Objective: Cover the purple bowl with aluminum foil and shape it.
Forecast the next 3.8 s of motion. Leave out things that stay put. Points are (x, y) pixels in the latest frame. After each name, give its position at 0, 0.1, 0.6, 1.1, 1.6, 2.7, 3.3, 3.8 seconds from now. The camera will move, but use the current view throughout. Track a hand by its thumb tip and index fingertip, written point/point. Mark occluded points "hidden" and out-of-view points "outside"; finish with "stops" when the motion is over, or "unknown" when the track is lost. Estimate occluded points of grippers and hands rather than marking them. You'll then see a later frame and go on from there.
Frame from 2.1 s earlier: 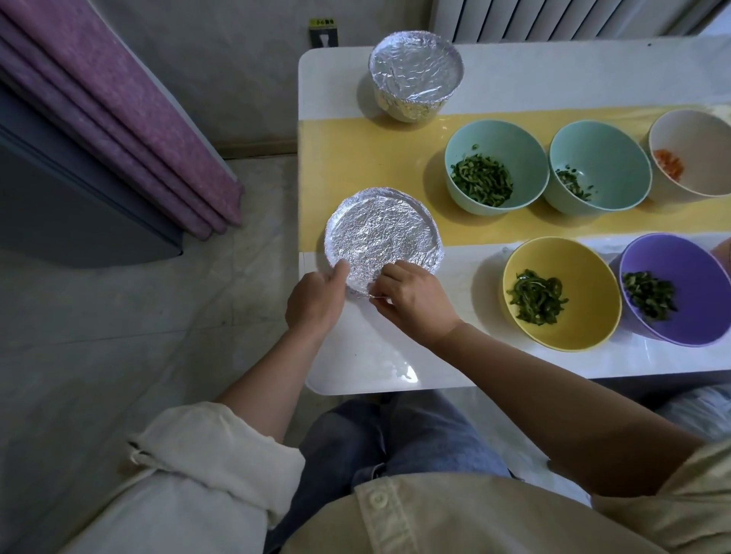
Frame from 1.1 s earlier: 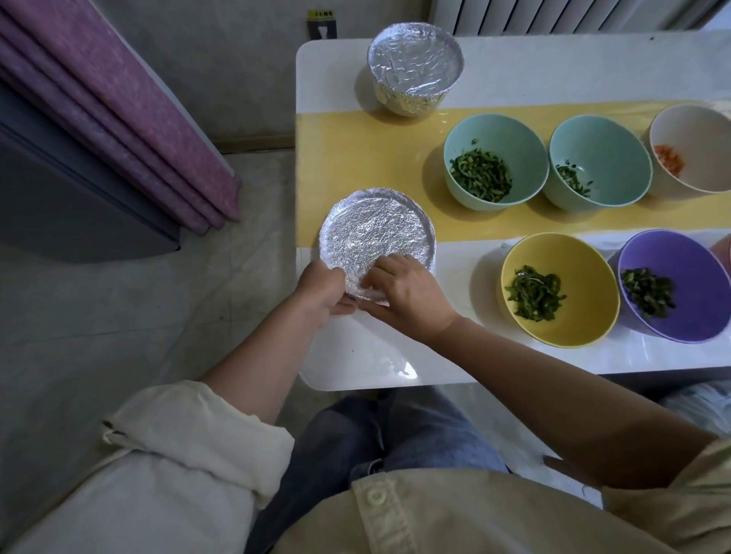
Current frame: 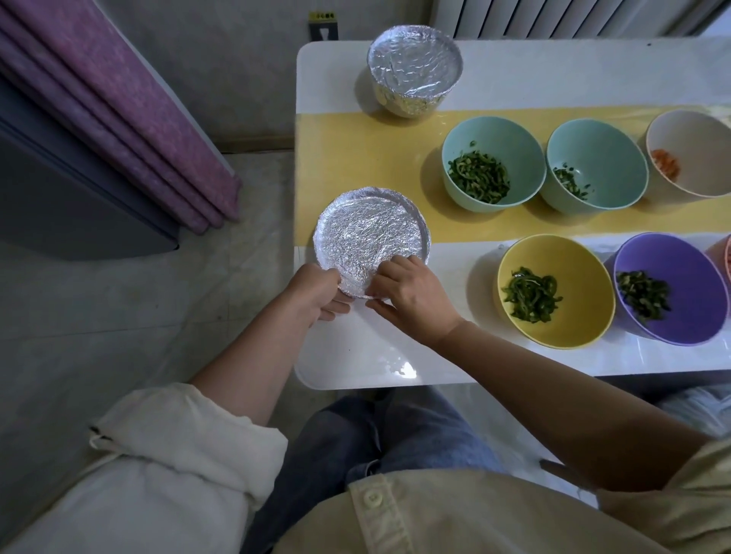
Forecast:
left hand: (335, 278)/(347, 282) (338, 274)/(347, 281) (349, 282)/(360, 298) (340, 286)/(356, 296) (347, 274)/(354, 289) (337, 279)/(340, 289) (355, 279)/(351, 301) (342, 265)/(345, 300)
right hand: (369, 299)/(379, 293) (371, 294)/(379, 295) (365, 291)/(374, 298) (349, 289)/(366, 295) (367, 295)/(378, 300) (376, 302)/(378, 301) (356, 290)/(366, 294) (374, 292)/(380, 294)

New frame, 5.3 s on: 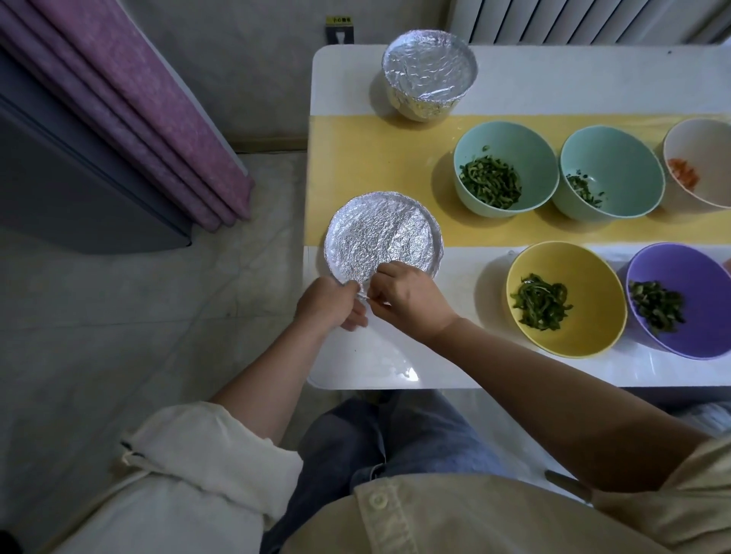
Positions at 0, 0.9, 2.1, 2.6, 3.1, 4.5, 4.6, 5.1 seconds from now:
foil-covered purple bowl: (383, 246) (381, 250) (376, 251) (381, 252) (383, 255) (357, 242) stops
left hand: (353, 282)/(359, 311) (343, 284)/(349, 295) (323, 235)/(337, 241) (339, 213)/(346, 218) (348, 208)/(351, 213) (300, 230)/(304, 224) (305, 223)/(305, 214) (304, 222)/(313, 226)
right hand: (370, 293)/(382, 299) (380, 298)/(386, 302) (419, 218)/(405, 217) (401, 198)/(388, 189) (385, 195)/(375, 188) (402, 210)/(400, 202) (404, 210)/(404, 203) (394, 196)/(391, 187)

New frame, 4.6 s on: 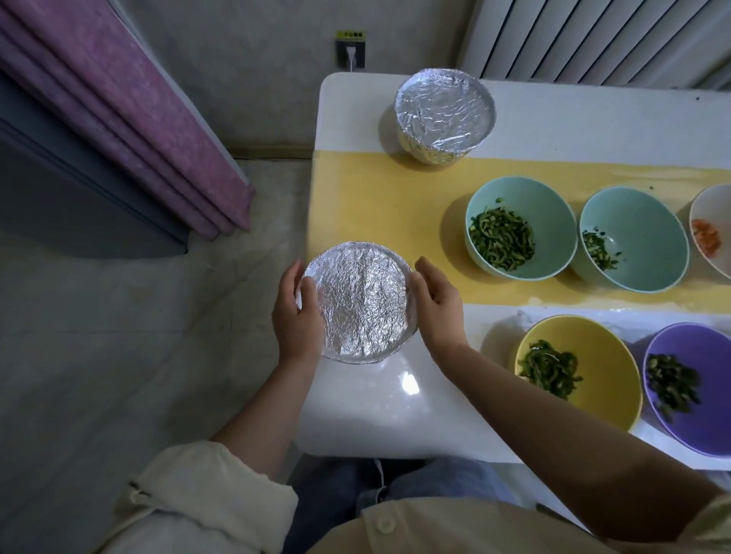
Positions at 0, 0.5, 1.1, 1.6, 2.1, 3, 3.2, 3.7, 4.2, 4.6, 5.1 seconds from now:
foil-covered purple bowl: (359, 302) (362, 301) (363, 302) (352, 274) (369, 204) (362, 188) (362, 190) (373, 191) (371, 183) (370, 182) (362, 180)
left hand: (303, 280)/(304, 267) (302, 278)/(311, 279) (315, 272)/(326, 272) (296, 256)/(304, 254) (314, 192)/(323, 195) (316, 196)/(312, 189) (311, 192)/(306, 184) (327, 174)/(328, 176) (341, 219)/(352, 237) (350, 227)/(366, 239) (369, 217)/(375, 251)
right hand: (409, 272)/(410, 260) (400, 257)/(397, 243) (379, 246)/(368, 235) (396, 228)/(398, 222) (411, 215)/(398, 204) (406, 189)/(400, 204) (410, 194)/(403, 205) (409, 208)/(409, 214) (407, 194)/(411, 203) (408, 199)/(415, 199) (417, 202)/(422, 199)

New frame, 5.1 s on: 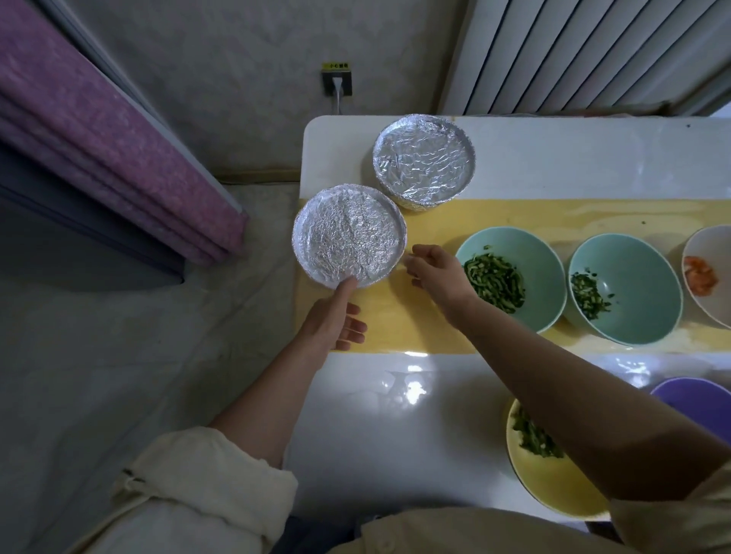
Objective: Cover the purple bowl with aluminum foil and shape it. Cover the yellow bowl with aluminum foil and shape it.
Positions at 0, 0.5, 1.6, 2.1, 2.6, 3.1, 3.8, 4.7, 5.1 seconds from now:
mint bowl of sliced green peppers: (512, 280) (512, 280) (404, 400) (398, 465) (400, 471) (400, 471) (389, 423) (468, 447) (459, 439)
yellow bowl of green peppers: (571, 455) (571, 455) (571, 455) (571, 455) (566, 443) (521, 389) (443, 297) (427, 291) (427, 291)
left hand: (355, 278)/(362, 311) (444, 326)/(443, 339) (376, 434)/(374, 408) (364, 447)/(334, 416) (458, 425)/(447, 391) (442, 428)/(440, 401) (332, 401)/(327, 382) (404, 424)/(397, 403) (632, 419)/(643, 407)
right hand: (403, 258)/(410, 252) (528, 325)/(519, 316) (462, 395)/(459, 376) (521, 434)/(518, 400) (595, 497)/(612, 532) (546, 460)/(524, 444) (469, 352)/(452, 352) (516, 432)/(512, 406) outside/(711, 409)

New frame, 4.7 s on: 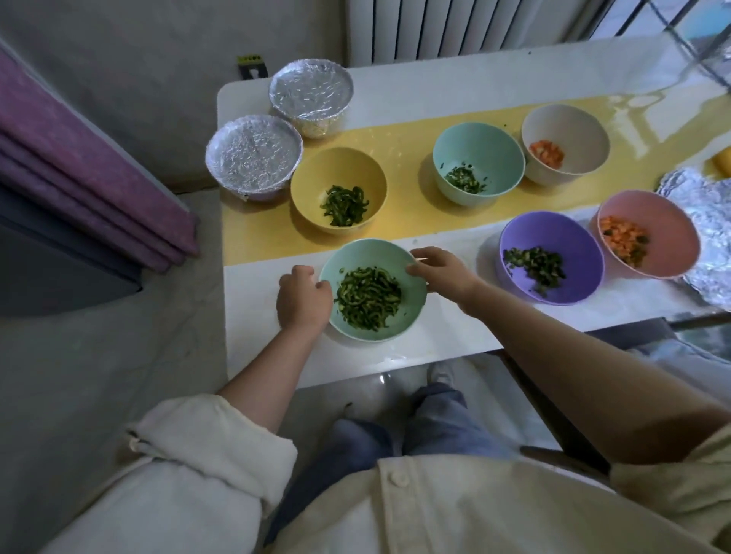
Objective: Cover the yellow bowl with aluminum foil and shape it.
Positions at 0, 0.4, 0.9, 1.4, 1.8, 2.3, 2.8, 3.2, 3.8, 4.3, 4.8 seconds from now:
purple bowl of chopped green peppers: (549, 257) (549, 257) (544, 260) (495, 257) stops
pink bowl of diced carrots: (646, 234) (646, 234) (646, 235) (595, 237) (587, 239) stops
square aluminum foil sheet: (702, 232) (702, 232) (702, 232) (702, 232) (702, 232) (702, 232) (712, 239) (711, 229) (626, 185) (463, 227) (369, 296)
left hand: (317, 279)/(312, 270) (481, 226)/(490, 219) (489, 238)/(489, 241) (445, 243)/(441, 247) (473, 210)/(469, 205) (658, 196)/(660, 199) (677, 205)/(646, 199) (689, 174)/(689, 179) (614, 146)/(593, 155) (399, 196)/(398, 224) (321, 269)/(309, 281)
right hand: (407, 268)/(408, 259) (554, 219)/(537, 210) (600, 221)/(602, 204) (554, 237)/(552, 217) (555, 248)/(544, 231) (677, 245)/(670, 226) (700, 239)/(683, 228) outside (702, 142)/(681, 156) (515, 183)/(504, 188) (413, 267)/(423, 270)

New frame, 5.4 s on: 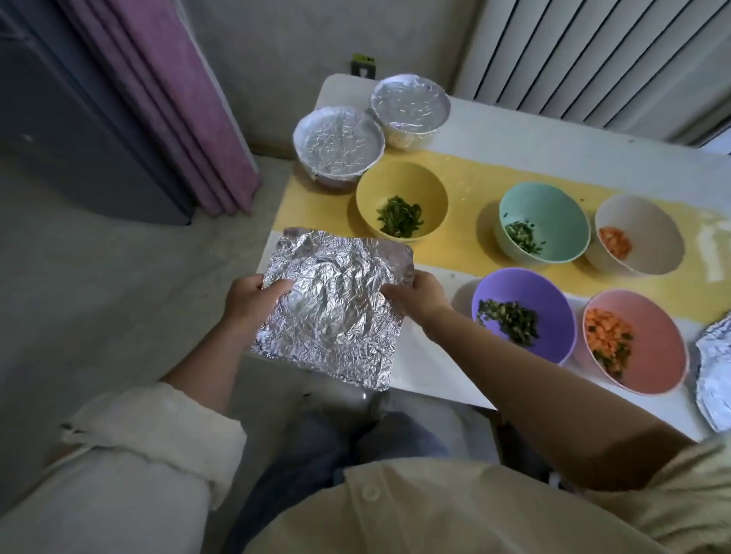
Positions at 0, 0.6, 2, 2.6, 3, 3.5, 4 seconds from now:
square aluminum foil sheet: (333, 305) (316, 300) (313, 299) (316, 304) (317, 299) (320, 298) (319, 293)
left hand: (294, 282)/(265, 292) (263, 269)/(254, 293) (297, 279)/(305, 255) (287, 255)/(295, 246) (270, 254)/(280, 254) (293, 249)/(299, 234) (286, 243)/(295, 255)
right hand: (384, 288)/(392, 294) (372, 264)/(375, 286) (337, 273)/(352, 244) (346, 257)/(342, 262) (335, 240)/(344, 239) (337, 272)/(359, 253) (367, 269)/(350, 282)

